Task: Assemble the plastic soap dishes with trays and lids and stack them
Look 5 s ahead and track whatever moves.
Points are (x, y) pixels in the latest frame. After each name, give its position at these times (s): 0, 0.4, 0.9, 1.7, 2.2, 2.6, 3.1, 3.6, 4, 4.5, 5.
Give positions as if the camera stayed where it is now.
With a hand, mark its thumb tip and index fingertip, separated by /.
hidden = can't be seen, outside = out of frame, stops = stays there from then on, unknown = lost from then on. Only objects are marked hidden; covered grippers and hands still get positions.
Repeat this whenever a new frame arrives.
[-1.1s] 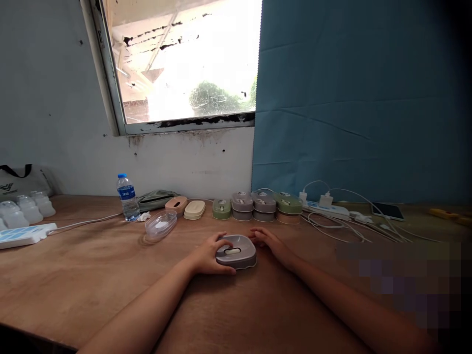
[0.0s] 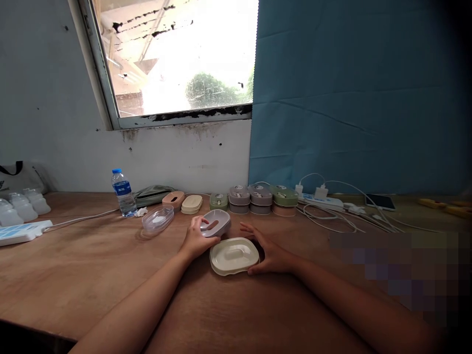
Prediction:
purple slotted soap dish tray: (214, 223) (202, 221) (202, 217) (175, 191) (175, 193) (175, 192) (175, 193) stops
cream soap dish base: (234, 256) (233, 255) (233, 255) (234, 260) (233, 260) (233, 260) (233, 259) (239, 248) (207, 193) (196, 199) (195, 200)
left hand: (217, 238)/(209, 225) (208, 232)/(197, 224) (206, 227)/(199, 225) (181, 195)/(173, 196) (181, 199)/(172, 197) (181, 197)/(175, 193) (183, 197)/(175, 193) (222, 263)/(229, 258) (207, 206)/(208, 205) (196, 204)/(196, 204) (195, 207)/(195, 206)
right hand: (252, 276)/(243, 223) (250, 275)/(237, 236) (250, 276)/(236, 243) (252, 275)/(238, 247) (252, 275)/(239, 247) (252, 275)/(239, 247) (252, 276)/(238, 247) (253, 251)/(248, 244) (251, 239)/(247, 233) (251, 247)/(248, 242) (251, 247)/(248, 242)

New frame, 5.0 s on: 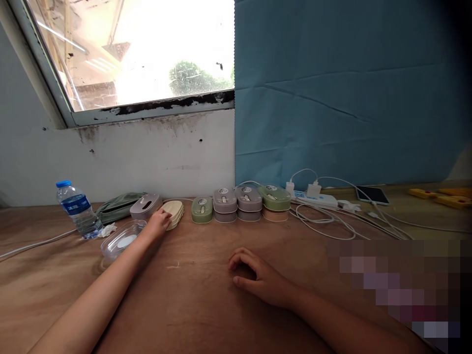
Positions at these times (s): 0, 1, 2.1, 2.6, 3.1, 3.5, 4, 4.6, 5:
green slotted soap dish tray: (202, 209) (202, 209) (196, 219) (216, 277) (219, 293) (218, 295) (218, 291) stops
clear plastic soap dish lid: (202, 204) (202, 204) (196, 213) (215, 269) (218, 286) (215, 290) (206, 285) (186, 261) (187, 267)
cream soap dish base: hidden hidden hidden (216, 280) (219, 293) (217, 295) (219, 289) stops
left hand: (172, 220)/(173, 217) (169, 223)/(175, 215) (202, 228)/(196, 215) (207, 300)/(206, 263) (207, 325)/(211, 279) (202, 326)/(206, 280) (199, 286)/(196, 261) (188, 261)/(183, 239) (190, 273)/(195, 266)
right hand: (237, 280)/(233, 272) (236, 280)/(233, 273) (238, 282)/(232, 277) (244, 277)/(238, 251) (237, 308)/(227, 255) (237, 306)/(229, 248) (236, 308)/(231, 242) (235, 316)/(222, 272) (235, 319)/(221, 272)

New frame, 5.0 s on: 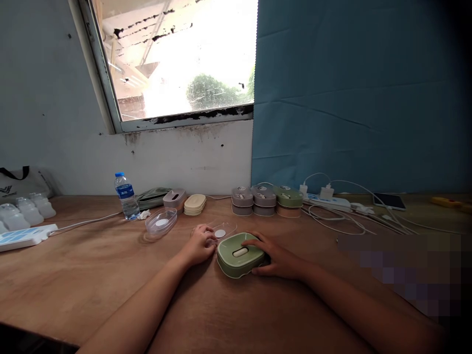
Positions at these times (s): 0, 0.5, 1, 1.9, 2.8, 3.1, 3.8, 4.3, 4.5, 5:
green slotted soap dish tray: (240, 255) (240, 255) (241, 255) (240, 255) (240, 254) (240, 254) (238, 251) (237, 247) (235, 243) (212, 215)
clear plastic soap dish lid: (219, 234) (209, 218) (160, 212) (160, 219) stops
left hand: (217, 246)/(220, 242) (209, 230)/(213, 229) (158, 217)/(161, 212) (162, 225)/(162, 224) (162, 224)/(162, 222) (189, 225)/(189, 224) (228, 271)/(232, 258) (225, 259)/(228, 250) (223, 253)/(226, 246) (209, 226)/(209, 219)
right hand: (255, 275)/(242, 245) (254, 274)/(243, 246) (254, 274)/(242, 245) (255, 274)/(242, 245) (255, 274)/(242, 246) (255, 274)/(242, 246) (254, 265)/(245, 234) (256, 255)/(246, 232) (258, 269)/(247, 227) (256, 266)/(245, 230)

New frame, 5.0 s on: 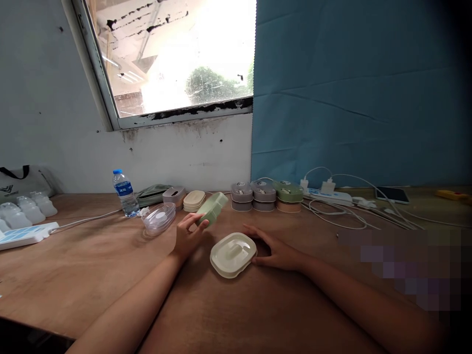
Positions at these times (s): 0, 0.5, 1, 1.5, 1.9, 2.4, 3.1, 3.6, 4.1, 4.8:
green slotted soap dish tray: (209, 210) (194, 192) (194, 194) (188, 181) (194, 199) (185, 220) stops
cream soap dish base: (233, 255) (231, 254) (231, 254) (231, 254) (231, 253) (231, 253) (235, 244) (230, 223) (196, 194) (197, 196)
left hand: (206, 222)/(207, 215) (200, 199)/(199, 196) (198, 198)/(198, 196) (192, 188)/(191, 184) (195, 210)/(195, 205) (188, 232)/(190, 228) (223, 267)/(229, 256) (222, 235)/(224, 234) (201, 197)/(200, 194) (200, 199)/(200, 193)

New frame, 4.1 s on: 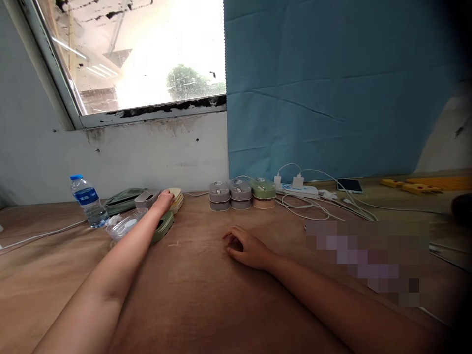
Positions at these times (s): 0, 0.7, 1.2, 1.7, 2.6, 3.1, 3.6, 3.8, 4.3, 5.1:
purple slotted soap dish tray: (219, 193) (219, 193) (220, 192) (211, 221) (215, 265) (216, 264) (216, 263) (216, 264) (216, 264) (211, 268)
clear plastic soap dish lid: (219, 187) (219, 187) (220, 186) (210, 213) (198, 235) (199, 236) (195, 231) (168, 202) (123, 223) (122, 223)
left hand: (177, 199)/(176, 196) (176, 202)/(176, 196) (227, 198)/(216, 186) (209, 236)/(199, 214) (192, 232)/(190, 230) (193, 239)/(194, 234) (197, 242)/(201, 241) (164, 220)/(169, 216) (120, 222)/(125, 220) (186, 258)/(189, 244)
right hand: (231, 249)/(224, 242) (230, 251)/(225, 248) (231, 252)/(222, 241) (236, 239)/(229, 226) (227, 250)/(225, 218) (227, 247)/(223, 226) (227, 246)/(222, 229) (227, 247)/(223, 231) (227, 246)/(222, 231) (234, 285)/(215, 240)

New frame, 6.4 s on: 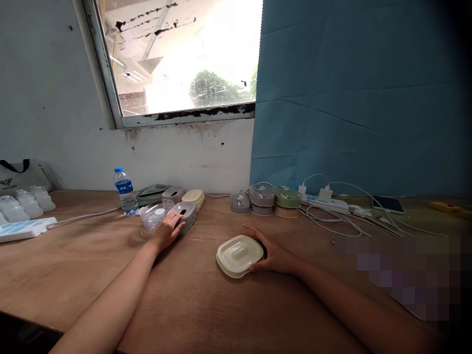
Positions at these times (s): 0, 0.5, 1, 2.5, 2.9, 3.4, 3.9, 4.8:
left hand: (183, 223)/(186, 217) (184, 223)/(187, 219) (185, 224)/(188, 217) (187, 226)/(190, 215) (187, 228)/(190, 218) (186, 228)/(189, 218) (184, 228)/(188, 218) (231, 282)/(240, 263)
right hand: (252, 271)/(244, 225) (252, 272)/(244, 227) (251, 271)/(242, 228) (251, 271)/(242, 231) (251, 271)/(243, 231) (251, 272)/(242, 232) (251, 271)/(242, 232) (250, 263)/(249, 247)

